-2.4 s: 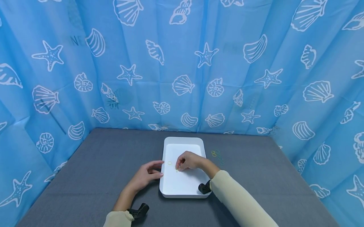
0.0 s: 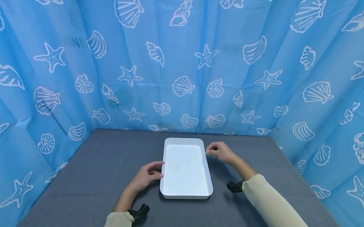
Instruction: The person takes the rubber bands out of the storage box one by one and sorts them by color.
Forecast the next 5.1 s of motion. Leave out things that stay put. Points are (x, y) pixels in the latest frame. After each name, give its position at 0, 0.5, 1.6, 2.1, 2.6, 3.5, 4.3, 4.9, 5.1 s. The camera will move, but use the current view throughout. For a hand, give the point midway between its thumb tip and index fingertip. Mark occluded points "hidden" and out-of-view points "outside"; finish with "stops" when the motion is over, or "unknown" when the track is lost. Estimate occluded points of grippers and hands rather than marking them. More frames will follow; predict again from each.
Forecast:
yellow rubber band: (206, 154) (214, 154) (215, 159) stops
right hand: (211, 152) (219, 155) (219, 159) (220, 158) (221, 152) (205, 144) (183, 150) (178, 162) (178, 165)

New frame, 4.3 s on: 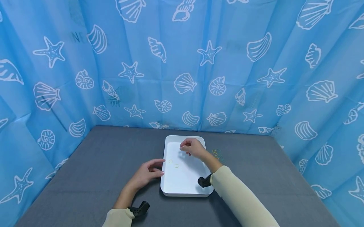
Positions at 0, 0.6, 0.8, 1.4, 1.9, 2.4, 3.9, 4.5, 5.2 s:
yellow rubber band: (176, 166) (176, 166) (176, 166) (176, 165) (176, 166) (176, 166) (195, 152) (208, 154) (216, 159)
right hand: (184, 148) (179, 160) (179, 163) (180, 165) (180, 165) (180, 165) (199, 151) (213, 152) (222, 158)

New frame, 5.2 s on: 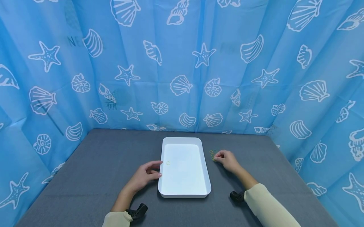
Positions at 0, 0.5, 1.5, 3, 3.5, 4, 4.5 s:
right hand: (219, 159) (219, 161) (220, 159) (196, 142) (181, 150) (174, 155) (171, 162)

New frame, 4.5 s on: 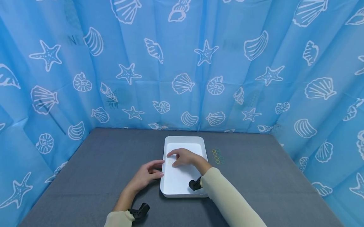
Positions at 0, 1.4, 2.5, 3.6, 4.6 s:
yellow rubber band: (170, 162) (172, 166) (173, 166) (188, 156) (211, 158)
right hand: (173, 161) (176, 166) (176, 165) (190, 155) (216, 156)

